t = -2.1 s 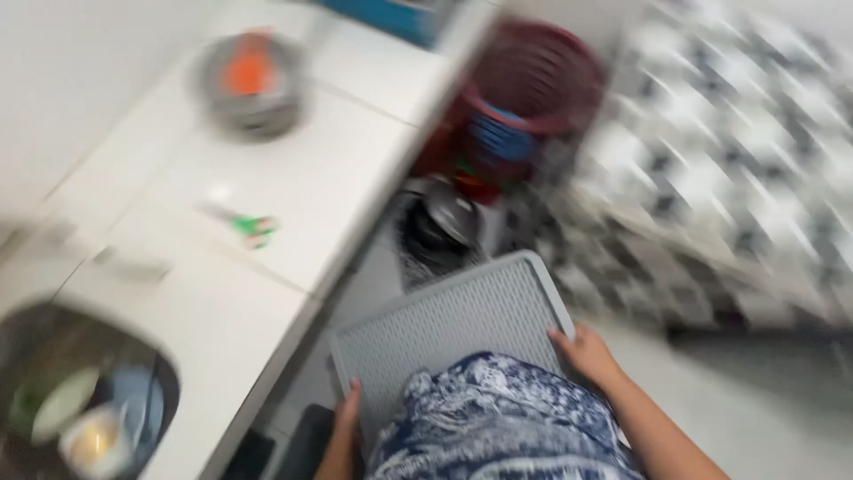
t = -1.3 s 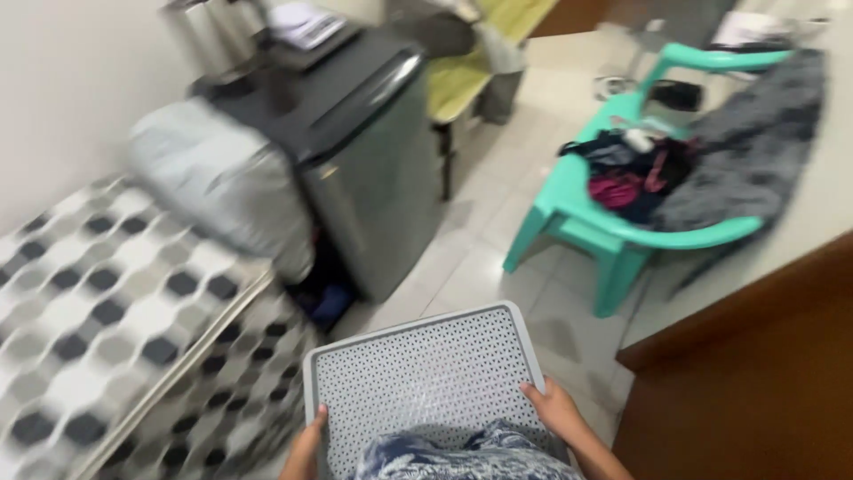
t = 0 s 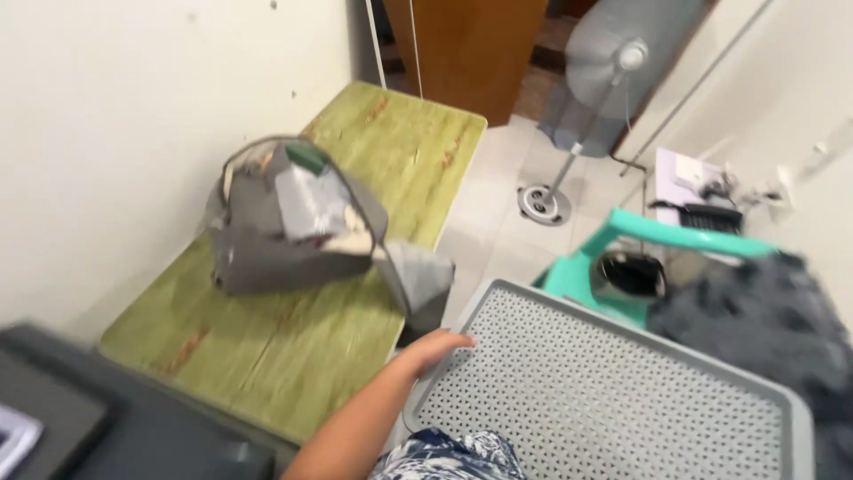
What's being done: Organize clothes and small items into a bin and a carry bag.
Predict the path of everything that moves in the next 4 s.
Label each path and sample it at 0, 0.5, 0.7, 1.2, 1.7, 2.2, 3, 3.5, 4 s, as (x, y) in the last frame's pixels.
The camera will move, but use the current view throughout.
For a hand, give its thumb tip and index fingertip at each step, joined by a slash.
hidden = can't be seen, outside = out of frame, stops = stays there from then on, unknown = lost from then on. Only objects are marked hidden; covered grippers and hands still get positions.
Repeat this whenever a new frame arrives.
gray perforated plastic bin: hidden (453, 214) (413, 175) (382, 90) outside outside (409, 52) (414, 22) (409, 3)
gray perforated bin lid: (606, 400) (483, 173) (440, 149) (364, 66) outside (473, 53) (398, 87) (401, 55) (401, 55)
magenta cloth bag: hidden hidden hidden hidden outside outside outside (428, 45) (442, 33)
yellow pineapple-print bag: hidden hidden hidden hidden (388, 78) (388, 78) (388, 78) (388, 78) (384, 102)
dark green printed bag: hidden hidden hidden hidden (378, 6) (378, 6) (378, 6) (378, 6) (418, 61)
left hand: (472, 338)/(465, 336) (374, 113)/(383, 135) (348, 111)/(351, 125) (304, 114)/(303, 114) (388, 188)/(385, 192) (440, 78)/(422, 58) (433, 147)/(416, 149) (440, 103)/(416, 105) (446, 99)/(411, 86)
right hand: (728, 425)/(726, 412) (597, 207)/(595, 214) (532, 151)/(533, 161) (429, 90)/(431, 90) outside (505, 61)/(503, 49) (433, 116)/(413, 111) (413, 95)/(374, 80) (453, 100)/(430, 92)

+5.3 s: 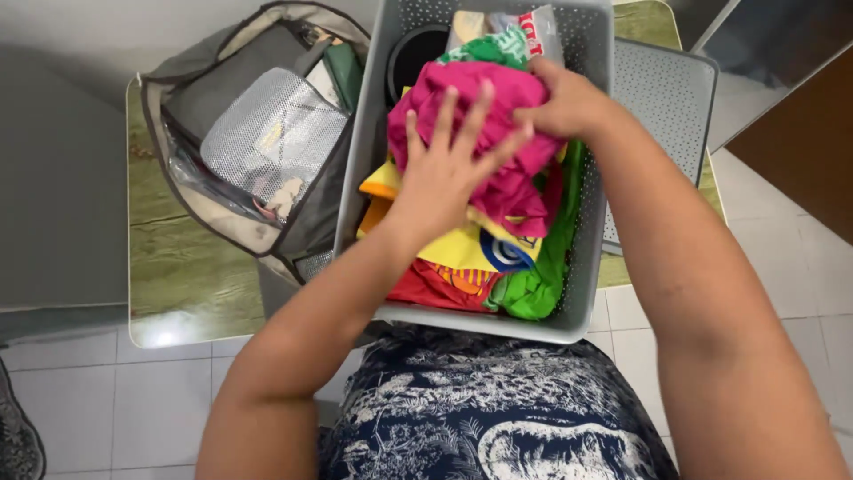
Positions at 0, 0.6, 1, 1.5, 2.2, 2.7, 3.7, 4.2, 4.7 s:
gray perforated plastic bin: (480, 167) (480, 167) (480, 167) (480, 167) (480, 167) (480, 167) (498, 113) (512, 196) (512, 196)
magenta cloth bag: (473, 140) (490, 98) (476, 60) (461, 39) (467, 32) (471, 24) (514, 30) (534, 33) (511, 120)
yellow pineapple-print bag: (460, 240) (464, 191) (524, 111) (526, 72) (504, 88) (510, 77) (531, 67) (542, 62) (542, 208)
dark green printed bag: (490, 51) (448, 100) stops
lime green cloth bag: (540, 267) (540, 267) (523, 148) (552, 99) (546, 72) (535, 60) (572, 64) (590, 66) (602, 274)
red printed shopping bag: (433, 287) (433, 287) (465, 237) (457, 207) (467, 175) (481, 164) (497, 162) (505, 160) (460, 268)
folded beige cloth bag: hidden hidden (508, 186) (529, 144) (533, 132) (537, 123) (543, 131) (546, 135) hidden
pale green cloth bag: hidden (488, 267) (478, 154) (469, 112) (478, 111) (473, 103) (487, 92) (493, 88) (512, 241)
left hand: (488, 214)/(535, 135) (468, 157)/(472, 98) (468, 197)/(468, 105) (464, 139)/(451, 78) (475, 189)/(455, 88) (444, 121)/(450, 80) unknown
right hand: (514, 113)/(519, 74) (498, 248)/(479, 237) (509, 175)/(519, 135) (499, 270)/(472, 204) (496, 123)/(515, 132) (540, 237)/(507, 220) (516, 278)/(507, 248) (480, 253)/(484, 234) (518, 308)/(485, 246)

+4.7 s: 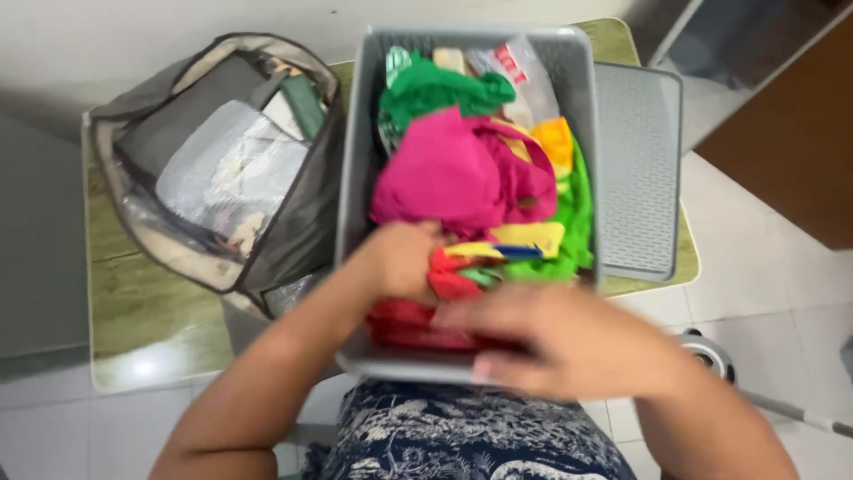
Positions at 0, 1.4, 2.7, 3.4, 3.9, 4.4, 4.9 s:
magenta cloth bag: (460, 171) (621, 111) hidden hidden (491, 169) (452, 229) (436, 315)
yellow pineapple-print bag: (507, 243) (438, 278) (438, 278) (438, 278) (438, 278) (517, 289) (536, 245)
red printed shopping bag: (429, 307) (465, 376) stops
pale green cloth bag: (480, 277) (492, 364) (492, 364) (492, 364) (492, 364) (492, 364) hidden
left hand: (447, 311)/(455, 263) (444, 355)/(481, 324) (441, 349)/(490, 322) (442, 347)/(490, 318) (444, 353)/(488, 317) (443, 353)/(436, 304) (415, 405)/(437, 294)
right hand: (476, 365)/(443, 298) (714, 160)/(725, 137) unknown

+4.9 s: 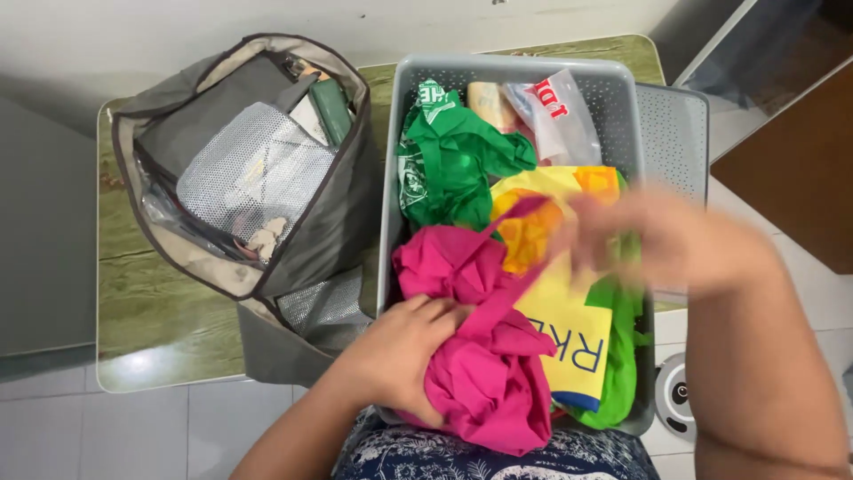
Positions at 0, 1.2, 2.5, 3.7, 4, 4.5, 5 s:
magenta cloth bag: (473, 333) (497, 360) (526, 353) (511, 336) (514, 344) (507, 293) (493, 351)
yellow pineapple-print bag: (560, 287) (560, 287) (560, 287) (560, 287) (560, 287) (560, 287) (553, 341)
dark green printed bag: (453, 157) (463, 262) (478, 312) (456, 249) (475, 240) (447, 219) (432, 242)
translucent plastic bag with red lettering: (540, 117) (540, 117) (540, 117) (540, 117) (540, 117) (477, 179) (509, 289)
left hand: (440, 424)/(467, 309) (459, 437)/(494, 325) (487, 446)/(531, 349) (482, 357)/(449, 285) (493, 372)/(454, 295) (480, 315)/(437, 284) (515, 225)/(496, 225)
right hand: (588, 265)/(566, 258) (495, 318)/(464, 292) (543, 322)/(548, 313) (489, 300)/(478, 281) (550, 192)/(549, 151) (511, 250)/(515, 229) (522, 335)/(509, 306)

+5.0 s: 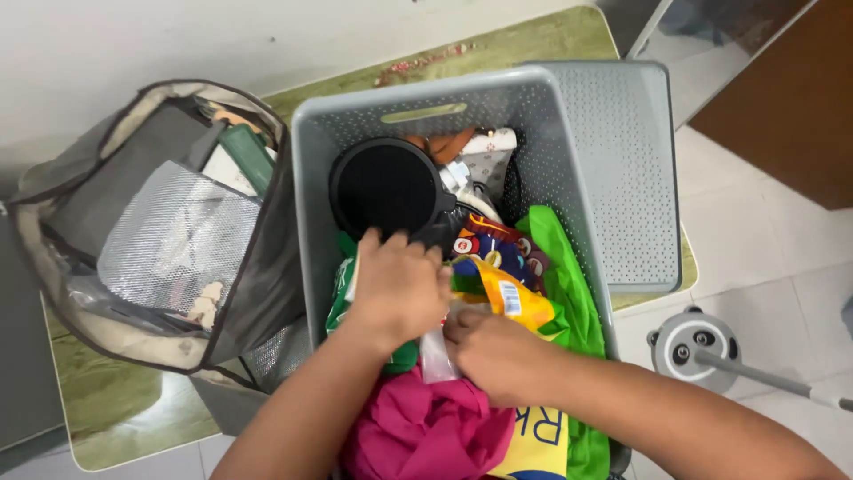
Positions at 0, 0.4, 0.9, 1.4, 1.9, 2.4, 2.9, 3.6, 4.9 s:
yellow pineapple-print bag: (520, 360) (515, 356) (517, 370) (505, 420) (513, 420) (507, 418) (506, 418) (509, 414) (522, 327)
dark green printed bag: (353, 307) (365, 328) (362, 321) (369, 318) (371, 328) (368, 326) (368, 323) (372, 321) (250, 278)
lime green cloth bag: (566, 307) (566, 307) (566, 307) (547, 319) (565, 347) (565, 364) (572, 386) (578, 386) outside
translucent plastic bag with red lettering: (437, 353) (428, 349) (449, 356) (438, 377) (442, 386) (437, 378) (441, 372) (444, 368) (305, 222)
navy multicolor patterned bag: (496, 253) (496, 253) (480, 245) (463, 332) (482, 339) (473, 339) (473, 332) (473, 331) hidden
left hand: (445, 270)/(429, 268) (418, 315)/(414, 318) (438, 322)/(421, 321) (445, 321)/(480, 278) (442, 337)/(467, 328) (438, 330)/(466, 321) (441, 327)/(466, 316) (442, 326)/(469, 312) (285, 163)/(284, 146)
right hand: (471, 381)/(456, 350) (474, 379)/(440, 338) (490, 270)/(527, 219) (484, 372)/(493, 349) (499, 324)/(522, 275) (493, 334)/(529, 351) (492, 330)/(528, 345) (491, 327)/(526, 343) (550, 410)/(537, 309)

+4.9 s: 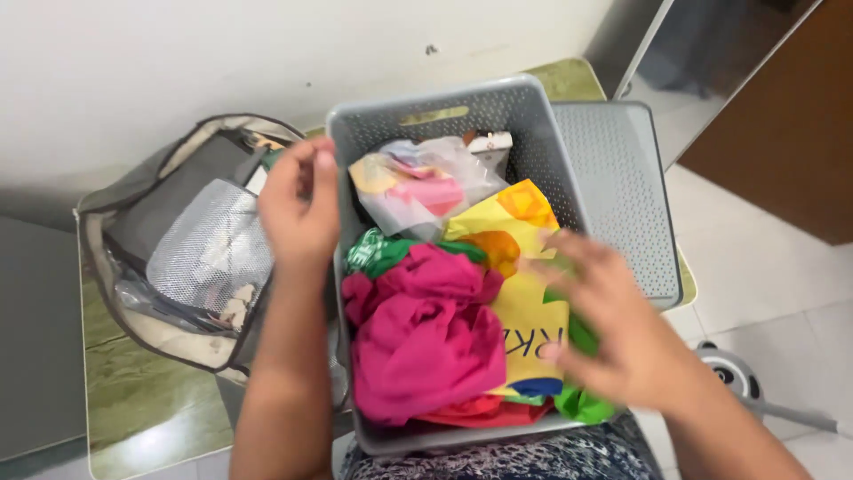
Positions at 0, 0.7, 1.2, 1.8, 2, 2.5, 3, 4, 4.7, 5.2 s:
gray perforated plastic bin: (467, 260) (467, 260) (450, 211) (418, 231) (418, 232) (433, 196) (475, 154) (412, 223) (432, 122) (444, 108)
magenta cloth bag: (424, 333) (441, 208) (437, 207) (411, 221) (408, 221) (306, 303) (306, 303) (306, 303) (306, 303) (396, 78)
yellow pineapple-print bag: (520, 280) (472, 259) (466, 264) (449, 271) (455, 262) (453, 161) (484, 139) (383, 133) stops
lime green cloth bag: (582, 373) (582, 373) (582, 373) (582, 373) (582, 373) (582, 373) (582, 373) (582, 373) (582, 373) (365, 179)
red printed shopping bag: (486, 412) (486, 412) (486, 412) (486, 412) (486, 412) (415, 246) (439, 212) (306, 87) stops
gray insulated carry bag: (187, 247) (187, 247) (187, 247) (187, 247) (187, 247) (187, 247) (228, 243) (180, 269) stops
left hand: (328, 158)/(327, 146) (449, 236)/(441, 166) (439, 233)/(438, 167) (448, 271)/(440, 207) (427, 235)/(441, 209) (321, 321)/(309, 304) (265, 361)/(233, 336) (385, 338)/(321, 309) (282, 171)/(253, 159) (388, 186)/(369, 163)
right hand: (547, 352)/(531, 262) (483, 269)/(501, 243) (464, 334)/(467, 255) (405, 353)/(426, 282) (408, 354)/(412, 269) (459, 191)/(478, 162) (482, 168)/(507, 148) (496, 310)/(502, 285) (499, 186)/(512, 134) (438, 74)/(457, 24)

